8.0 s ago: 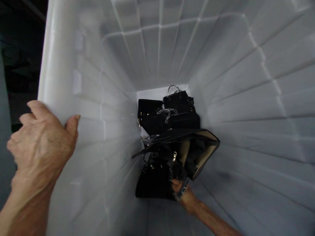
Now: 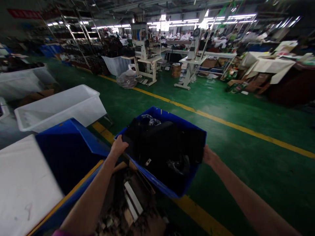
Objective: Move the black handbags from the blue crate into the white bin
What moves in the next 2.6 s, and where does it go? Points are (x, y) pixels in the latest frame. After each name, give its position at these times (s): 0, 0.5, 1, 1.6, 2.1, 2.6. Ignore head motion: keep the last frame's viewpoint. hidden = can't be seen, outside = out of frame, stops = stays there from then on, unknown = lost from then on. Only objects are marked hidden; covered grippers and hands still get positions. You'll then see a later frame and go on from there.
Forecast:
bunch of black handbags: hidden (160, 139) (163, 135) (153, 144) (156, 145) (151, 137)

